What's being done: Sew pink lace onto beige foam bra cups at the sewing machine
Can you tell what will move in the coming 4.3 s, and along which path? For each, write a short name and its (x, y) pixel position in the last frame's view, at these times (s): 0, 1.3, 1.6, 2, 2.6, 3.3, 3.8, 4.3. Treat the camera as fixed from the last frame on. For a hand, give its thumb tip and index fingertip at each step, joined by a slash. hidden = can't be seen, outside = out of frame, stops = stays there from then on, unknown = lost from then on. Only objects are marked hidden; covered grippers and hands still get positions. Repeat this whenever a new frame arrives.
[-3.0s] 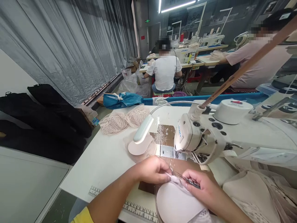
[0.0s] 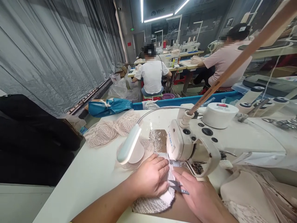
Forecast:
black thread snips: (179, 187) (179, 187) (179, 186) (179, 186) (178, 186) (183, 182) (184, 189) (186, 192)
beige foam bra cup with pink lace: (155, 189) (155, 177) (154, 176) (154, 175) (155, 169) (159, 196) (162, 215) (162, 215)
left hand: (170, 184)/(172, 168) (165, 182)/(173, 173) (165, 178)/(172, 171) (167, 178)/(172, 172) (163, 172)/(171, 164) (166, 206)/(165, 192) (149, 204)/(150, 181) (151, 196)/(154, 180)
right hand: (188, 185)/(172, 171) (189, 185)/(172, 172) (190, 184)/(173, 171) (189, 183)/(172, 171) (188, 183)/(172, 170) (180, 179)/(171, 171) (177, 185)/(170, 170) (177, 191)/(170, 175)

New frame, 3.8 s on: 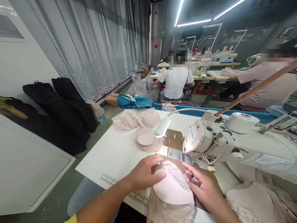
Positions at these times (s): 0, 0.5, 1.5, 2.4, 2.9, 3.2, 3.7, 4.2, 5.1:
black thread snips: (193, 180) (196, 179) hidden (195, 182) (205, 195) (190, 170) (186, 171) (187, 171) (185, 173)
beige foam bra cup with pink lace: (172, 189) (173, 189) (175, 187) (173, 186) (195, 197) (196, 199) (195, 196) stops
beige foam bra cup with pink lace: (147, 138) (147, 138) (147, 138) (152, 150) (155, 164) (160, 175) (162, 180) (162, 181) (163, 189)
left hand: (165, 176)/(167, 163) (167, 172)/(168, 165) (185, 171)/(187, 173) (163, 146)/(161, 146) (161, 152)/(159, 152) (168, 160)/(166, 161) (169, 160)/(168, 162) (172, 170)/(173, 158) (178, 174)/(175, 174)
right hand: (188, 175)/(183, 163) (189, 175)/(183, 165) (190, 172)/(182, 167) (189, 179)/(182, 167) (200, 195)/(203, 203) (182, 169)/(179, 161) (177, 169)/(175, 173) (178, 169)/(176, 171) (181, 171)/(176, 172)

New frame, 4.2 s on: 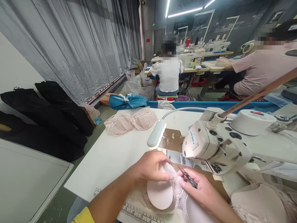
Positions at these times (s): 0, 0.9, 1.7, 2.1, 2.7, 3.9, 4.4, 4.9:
black thread snips: (188, 178) (186, 181) (186, 178) (188, 182) (186, 177) (187, 175) (220, 209) (163, 174)
beige foam bra cup with pink lace: (199, 211) (198, 211) (198, 211) (199, 211) (197, 211) (200, 207) (196, 204) (156, 184)
beige foam bra cup with pink lace: (162, 190) (164, 198) (165, 199) (165, 198) (162, 194) (164, 193) (159, 195) (123, 179)
left hand: (172, 180)/(172, 164) (179, 185)/(176, 182) (181, 188)/(176, 186) (158, 189)/(154, 180) (173, 179)/(173, 176) (172, 177)/(169, 176) (150, 180)/(150, 179) (117, 166)/(119, 168)
right hand: (178, 177)/(177, 178) (182, 180)/(176, 180) (179, 174)/(177, 180) (176, 180)/(181, 190) (179, 174)/(175, 175) (188, 180)/(188, 180) (214, 210)/(222, 221) (160, 175)/(154, 171)

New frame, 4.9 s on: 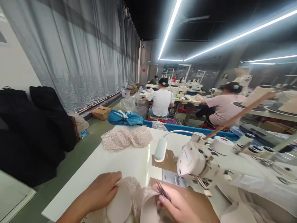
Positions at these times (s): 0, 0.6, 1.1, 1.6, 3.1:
black thread snips: (163, 193) (147, 155) (180, 199) outside hidden
beige foam bra cup with pink lace: (153, 208) (142, 136) stops
beige foam bra cup with pink lace: (123, 200) (117, 140) stops
left hand: (116, 184)/(117, 186) (121, 147)/(123, 137) (156, 201)/(159, 193) outside outside
right hand: (160, 194)/(154, 191) (150, 158)/(143, 152) outside outside unknown

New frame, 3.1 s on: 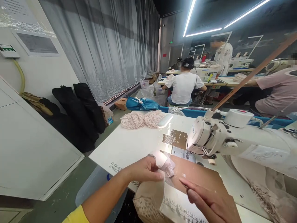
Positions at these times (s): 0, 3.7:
beige foam cup with loose lace: (149, 199) (183, 221)
beige foam cup with folded lace: (162, 164) (133, 144)
left hand: (166, 177)/(170, 175) outside/(191, 185)

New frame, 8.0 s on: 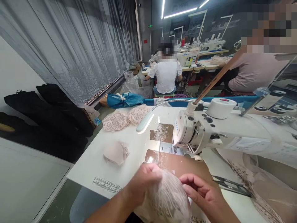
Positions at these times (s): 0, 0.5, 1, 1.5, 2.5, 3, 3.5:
beige foam cup with loose lace: (165, 198) (157, 156) (167, 171) (161, 156) (159, 148) (140, 159) (140, 159)
beige foam cup with folded lace: (116, 152) (116, 152) (116, 152) (116, 152) (116, 152) (116, 152) (138, 185)
left hand: (160, 172)/(154, 176) (173, 163)/(174, 167) (173, 162)/(176, 163) (168, 160)/(176, 153) (169, 155)/(173, 147) (131, 163)/(130, 148) (133, 181)/(130, 194)
right hand: (185, 182)/(182, 186) (185, 166)/(179, 166) (190, 169)/(175, 161) (188, 165)/(175, 156) (183, 162)/(174, 155) (179, 163)/(175, 157) (152, 199)/(155, 164)

